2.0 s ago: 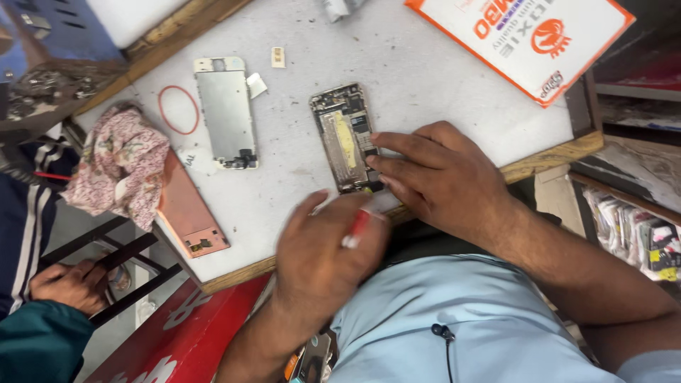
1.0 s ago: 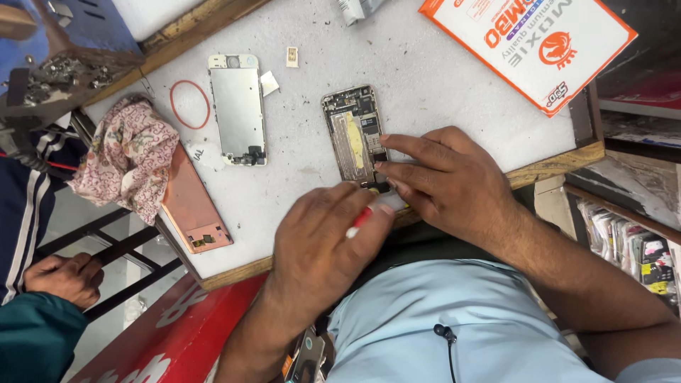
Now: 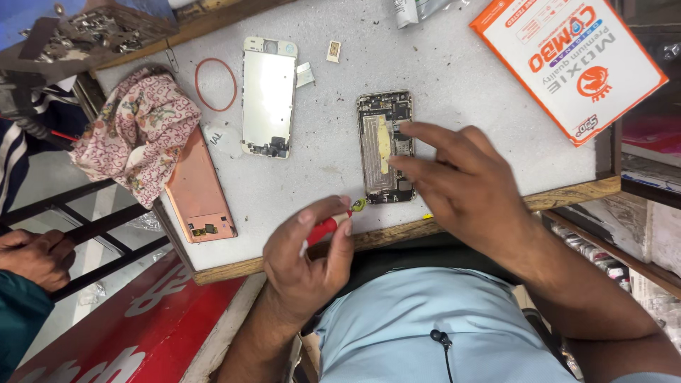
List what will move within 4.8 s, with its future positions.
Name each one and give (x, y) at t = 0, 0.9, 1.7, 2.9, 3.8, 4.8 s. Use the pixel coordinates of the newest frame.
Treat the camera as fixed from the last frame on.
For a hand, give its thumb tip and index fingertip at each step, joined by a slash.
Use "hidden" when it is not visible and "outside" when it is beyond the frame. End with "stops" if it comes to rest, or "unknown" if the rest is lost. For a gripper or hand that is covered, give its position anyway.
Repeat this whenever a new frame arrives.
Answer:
red and white screwdriver: (328, 226) (392, 211) (408, 213) (417, 207) (446, 243) (342, 229)
left hand: (350, 216)/(309, 207) (412, 213)/(389, 189) (424, 217)/(421, 204) (432, 212)/(422, 198) (454, 246)/(472, 248) (360, 233)/(313, 210)
right hand: (417, 183)/(397, 164) (431, 206)/(412, 179) (433, 196)/(414, 178) (433, 197)/(416, 177) (438, 203)/(416, 176) (408, 238)/(413, 218)

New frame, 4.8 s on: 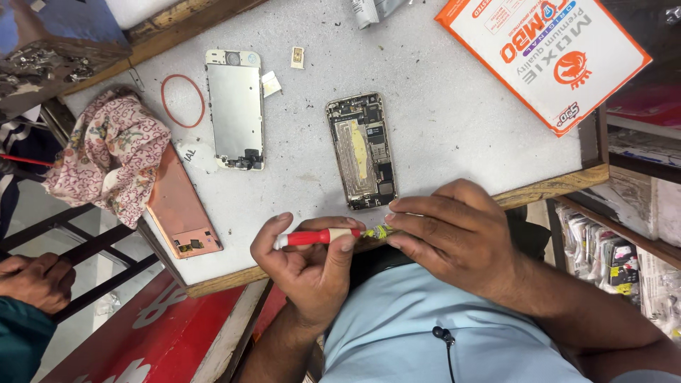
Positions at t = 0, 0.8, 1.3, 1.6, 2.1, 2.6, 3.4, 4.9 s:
opened gold phone chassis: (362, 151) (362, 151) (362, 151) (362, 151) (362, 151) (362, 151) (362, 151) (369, 170)
red and white screwdriver: (325, 236) (368, 215) (373, 213) (395, 216) (423, 229) (424, 223) (410, 211) (317, 225)
left hand: (343, 238)/(293, 219) (396, 214)/(353, 200) (396, 210)/(360, 199) (412, 203)/(409, 203) (430, 242)/(452, 242) (423, 228)/(451, 224) (437, 214)/(432, 210) (328, 221)/(319, 197)
right hand: (393, 241)/(395, 221) (400, 209)/(389, 171) (401, 206)/(393, 168) (403, 210)/(393, 167) (409, 210)/(393, 168) (409, 210)/(395, 173) (403, 215)/(396, 172) (416, 214)/(413, 158)

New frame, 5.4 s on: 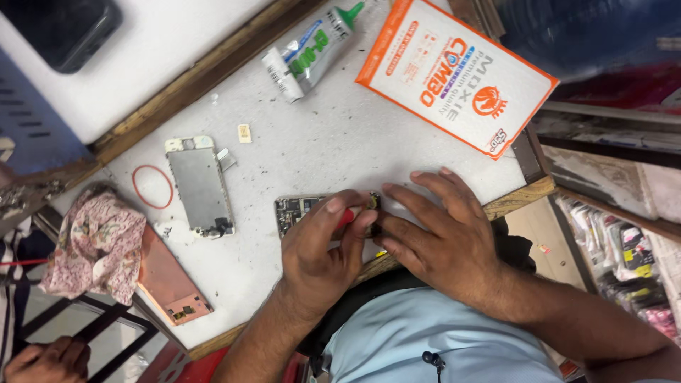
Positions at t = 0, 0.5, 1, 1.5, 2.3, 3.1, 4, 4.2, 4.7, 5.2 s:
opened gold phone chassis: (323, 216) (323, 216) (323, 216) (323, 216) (323, 216) (323, 216) (323, 216) (324, 220) (325, 215) (337, 209)
red and white screwdriver: (346, 217) (347, 211) (338, 213) (339, 216) (395, 230) (377, 217) (283, 252) (266, 259) (300, 256) (332, 277)
left hand: (371, 210)/(335, 201) (373, 206)/(335, 189) (362, 207)/(328, 189) (363, 209)/(330, 199) (407, 242)/(431, 233) (416, 240)/(421, 219) (369, 236)/(367, 214) (274, 272)/(254, 240) (311, 266)/(287, 237) (313, 270)/(312, 250)
right hand: (382, 244)/(384, 218) (381, 242)/(382, 213) (379, 242)/(379, 213) (381, 242)/(380, 213) (384, 234)/(384, 207) (389, 239)/(391, 213) (380, 240)/(378, 219) (370, 250)/(367, 222) (369, 261)/(346, 244) (373, 241)/(336, 245)

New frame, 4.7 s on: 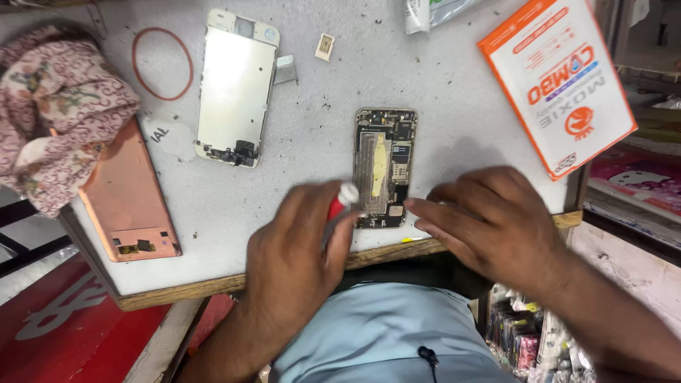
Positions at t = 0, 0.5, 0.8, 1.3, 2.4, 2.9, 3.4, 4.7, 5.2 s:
opened gold phone chassis: (384, 167) (398, 164) (394, 160) (397, 158) (413, 186) (410, 180) (407, 168) (441, 243) (439, 248)
red and white screwdriver: (337, 206) (366, 238) (366, 238) (366, 238) (350, 240) (356, 227) (359, 214) (352, 234) (352, 237)
left hand: (355, 221)/(340, 180) (352, 226)/(359, 203) (351, 220)/(361, 198) (362, 223)/(368, 204) (382, 240)/(377, 231) (386, 232)/(381, 223) (379, 223)/(379, 207) (382, 226)/(385, 208) (381, 227)/(384, 209)
right hand: (422, 230)/(410, 205) (424, 209)/(384, 204) (420, 205)/(381, 200) (411, 206)/(380, 200) (418, 235)/(411, 199) (408, 225)/(400, 204) (404, 221)/(394, 192) (399, 242)/(412, 215) (394, 251)/(406, 212)

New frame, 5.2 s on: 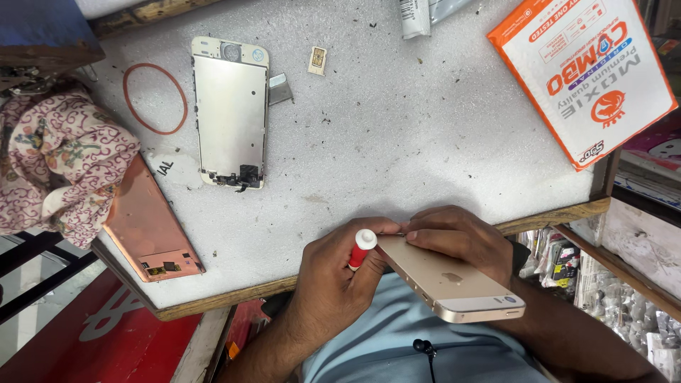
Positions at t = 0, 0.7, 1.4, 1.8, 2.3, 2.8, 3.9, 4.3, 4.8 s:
opened gold phone chassis: (449, 277) (458, 223) (460, 214) (461, 239) (461, 216) (396, 206) (402, 189) stops
red and white screwdriver: (359, 254) (367, 257) (368, 259) (365, 255) (346, 257) (333, 223) (317, 257) (313, 259) (299, 257)
left hand: (388, 247)/(391, 227) (397, 253)/(394, 230) (391, 255)/(391, 231) (389, 246)/(393, 237) (375, 232)/(374, 216) (338, 226)/(333, 195) (350, 246)/(286, 252) (346, 247)/(282, 259) (338, 246)/(254, 247)
right hand: (402, 274)/(413, 235) (415, 254)/(414, 236) (411, 249)/(408, 238) (407, 250)/(405, 238) (422, 249)/(432, 221) (397, 253)/(386, 222) (364, 260)/(360, 232) (367, 262)/(361, 235) (379, 237)/(384, 219)

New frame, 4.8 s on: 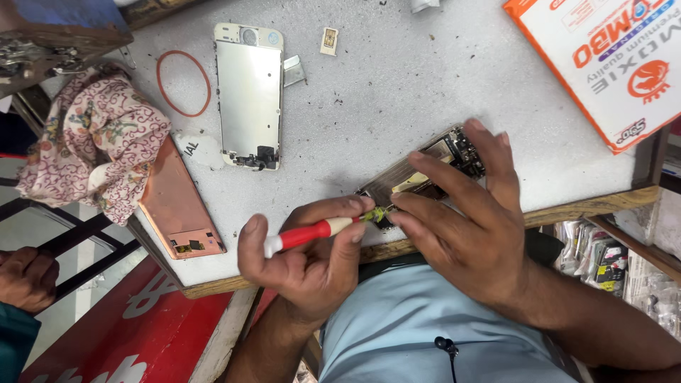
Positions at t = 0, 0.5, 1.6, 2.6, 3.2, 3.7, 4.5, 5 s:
red and white screwdriver: (317, 231) (295, 222) (336, 245) (301, 253) (318, 248) (367, 255) (316, 239) (300, 215)
left hand: (356, 225)/(274, 216) (329, 213)/(248, 203) (381, 240)/(298, 238) (345, 235)/(262, 270) (354, 233)/(289, 259) (402, 274)/(403, 271) (347, 227)/(289, 239) (335, 206)/(255, 201)
right hand: (399, 221)/(404, 202) (409, 195)/(407, 185) (407, 225)/(416, 217) (392, 229)/(399, 209) (384, 234)/(384, 216) (400, 221)/(402, 208) (407, 205)/(411, 196) (401, 205)/(405, 196)

